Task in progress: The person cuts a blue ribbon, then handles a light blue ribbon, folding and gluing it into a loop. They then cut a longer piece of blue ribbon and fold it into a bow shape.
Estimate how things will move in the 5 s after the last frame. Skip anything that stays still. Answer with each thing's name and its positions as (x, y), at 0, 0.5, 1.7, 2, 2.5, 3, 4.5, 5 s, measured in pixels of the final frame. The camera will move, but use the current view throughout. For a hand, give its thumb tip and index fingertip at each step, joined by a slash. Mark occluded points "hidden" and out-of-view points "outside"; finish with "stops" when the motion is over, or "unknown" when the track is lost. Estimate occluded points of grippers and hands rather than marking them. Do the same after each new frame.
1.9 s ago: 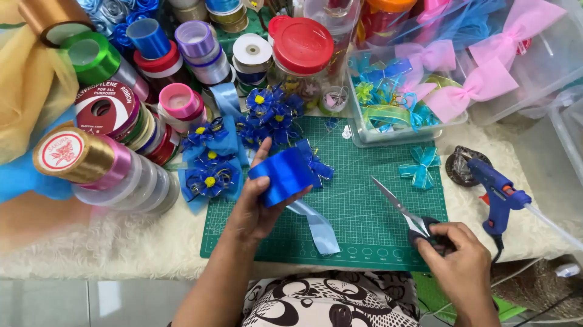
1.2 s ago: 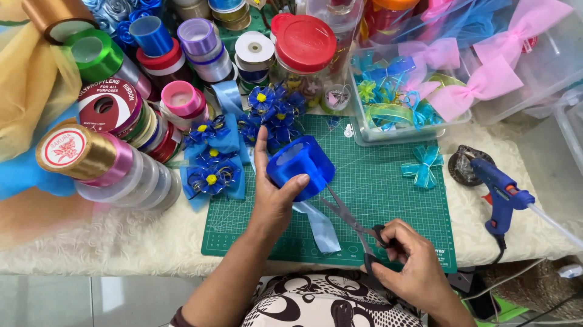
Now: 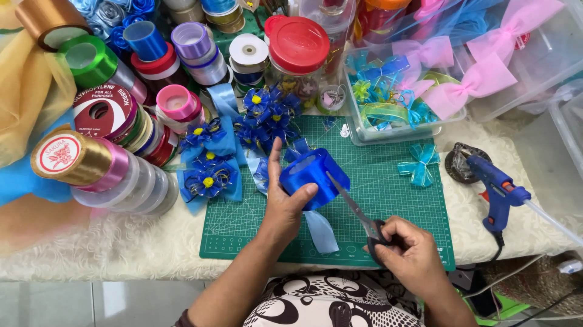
dark blue satin ribbon roll: (313, 179) (240, 160) (341, 201) (360, 205) (370, 208) (360, 206) (359, 211) (358, 211)
black-handled scissors: (369, 227) (410, 204) (417, 210) stops
light blue satin ribbon roll: (221, 98) (221, 98) (221, 98) (221, 98) (221, 98) (224, 98) outside hidden
left hand: (313, 186)/(276, 139) (238, 164)/(192, 128) (349, 222)/(307, 155) (352, 237)/(321, 163) (291, 247)/(276, 239) (221, 92)/(220, 87) outside unknown
right hand: (372, 246)/(387, 249) (428, 215)/(437, 202) (362, 237)/(362, 172) (355, 230)/(376, 179) (354, 236)/(385, 187) (343, 232)/(379, 183) stops

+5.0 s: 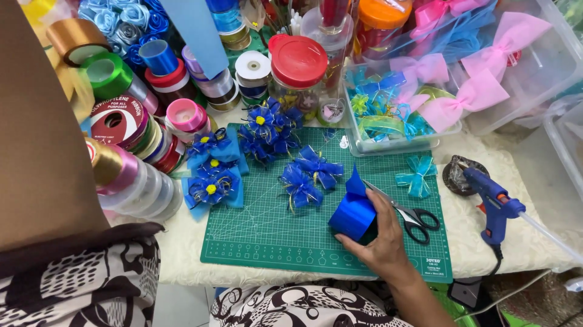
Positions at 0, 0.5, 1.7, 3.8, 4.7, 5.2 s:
dark blue satin ribbon roll: (353, 218) (355, 218) (352, 218) (353, 202) stops
light blue satin ribbon roll: hidden hidden (143, 39) (314, 2) (246, 171) (267, 208)
right hand: (338, 238)/(369, 192) (338, 239)/(369, 192) (336, 239)/(368, 192) (308, 132)/(295, 64) unknown

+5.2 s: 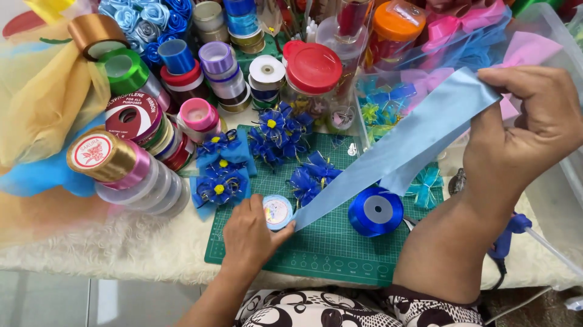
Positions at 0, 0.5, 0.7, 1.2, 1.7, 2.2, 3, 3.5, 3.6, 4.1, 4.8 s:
left hand: (293, 225)/(260, 204) (382, 198)/(374, 138) (386, 165)/(387, 150) (359, 155)/(358, 159) (322, 100)/(308, 76) (311, 93)/(298, 66) (326, 95)/(310, 68) (329, 95)/(305, 48) (320, 90)/(292, 41) (325, 101)/(281, 32) (314, 82)/(272, 29)
right hand: (479, 78)/(480, 72) (422, 104)/(424, 107) (393, 113)/(401, 110) (385, 92)/(392, 84) (321, 110)/(337, 98) (329, 112)/(335, 83) (336, 115)/(337, 109) (338, 113)/(337, 101) (335, 113)/(337, 104) (339, 110)/(340, 102) (333, 122)/(336, 110)

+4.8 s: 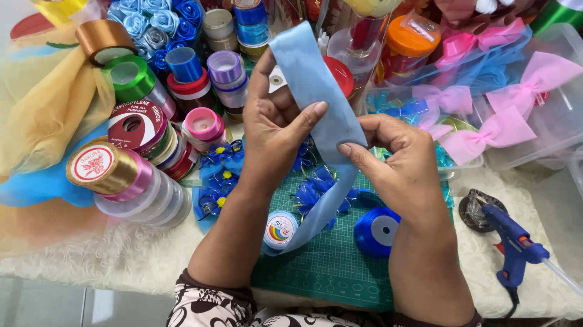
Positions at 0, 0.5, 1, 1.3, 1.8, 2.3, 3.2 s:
blue ribbon flower with yellow center: hidden hidden hidden hidden hidden (291, 153) (246, 54)
left hand: (323, 106)/(280, 47) (307, 104)/(248, 37) (292, 94)/(235, 36) (232, 78)/(146, 29) (188, 80)/(82, 34) (187, 81)/(92, 34) (263, 83)/(198, 29)
right hand: (341, 145)/(344, 132) (345, 139)/(345, 133) (343, 138)/(341, 130) (354, 128)/(355, 120) (287, 125)/(273, 118) (292, 132)/(276, 134) (274, 58)/(281, 51)

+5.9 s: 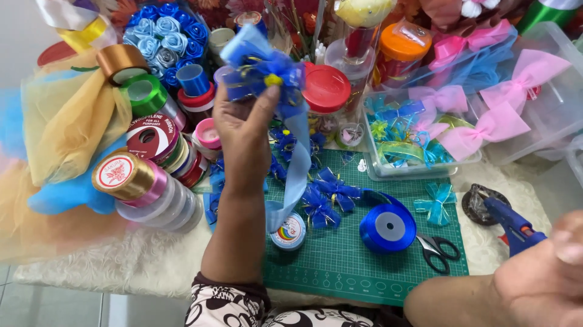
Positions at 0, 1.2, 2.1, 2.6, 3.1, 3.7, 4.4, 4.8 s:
dark blue satin ribbon roll: (387, 228) (315, 137) (325, 136) (328, 133) (350, 120) (387, 227) (381, 238) (381, 238)
blue ribbon flower with yellow center: (264, 80) (271, 78) (290, 93) (293, 95) (293, 101) (309, 125) (353, 144) (327, 158)
left hand: (275, 92)/(257, 70) (286, 94)/(273, 69) (288, 89)/(297, 80) (292, 91)/(300, 82) (289, 92)/(295, 82) (306, 111)/(306, 106) (359, 144)/(354, 131) (263, 156)/(255, 137)
right hand: (527, 262)/(536, 242) (295, 165)/(331, 90) (305, 161)/(331, 89) (310, 162)/(337, 79) (327, 148)/(357, 75) (373, 244)/(399, 193) (358, 149)/(370, 139) (322, 219)/(325, 170)

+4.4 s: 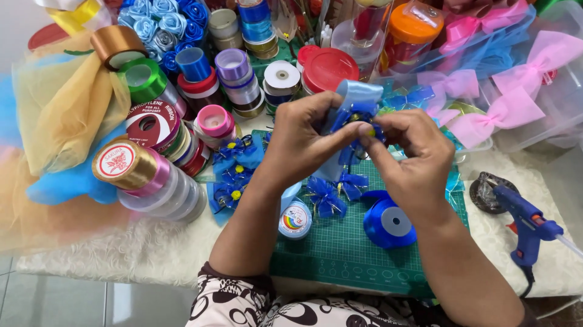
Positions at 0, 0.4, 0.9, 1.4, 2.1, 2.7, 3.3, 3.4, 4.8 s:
light blue satin ribbon roll: (294, 219) (294, 219) (285, 221) (346, 137) (367, 117) (340, 87) (373, 169) (375, 172) (364, 165)
blue ribbon flower with yellow center: (359, 127) (331, 142) (331, 142) hidden hidden hidden hidden hidden hidden
left hand: (366, 127)/(361, 113) (266, 139)/(258, 119) (61, 318)/outside (224, 217)/(238, 145) (363, 153)/(360, 79) (359, 119)/(320, 66) (389, 214)/(385, 140) (388, 224)/(385, 148) (385, 240)/(364, 131)
right hand: (363, 133)/(377, 123) (325, 206)/(328, 156) (284, 239)/(279, 190) (342, 179)/(387, 150) (366, 157)/(409, 103) (358, 127)/(372, 137) (403, 171)/(415, 181) (410, 173)/(421, 184) (372, 179)/(371, 137)

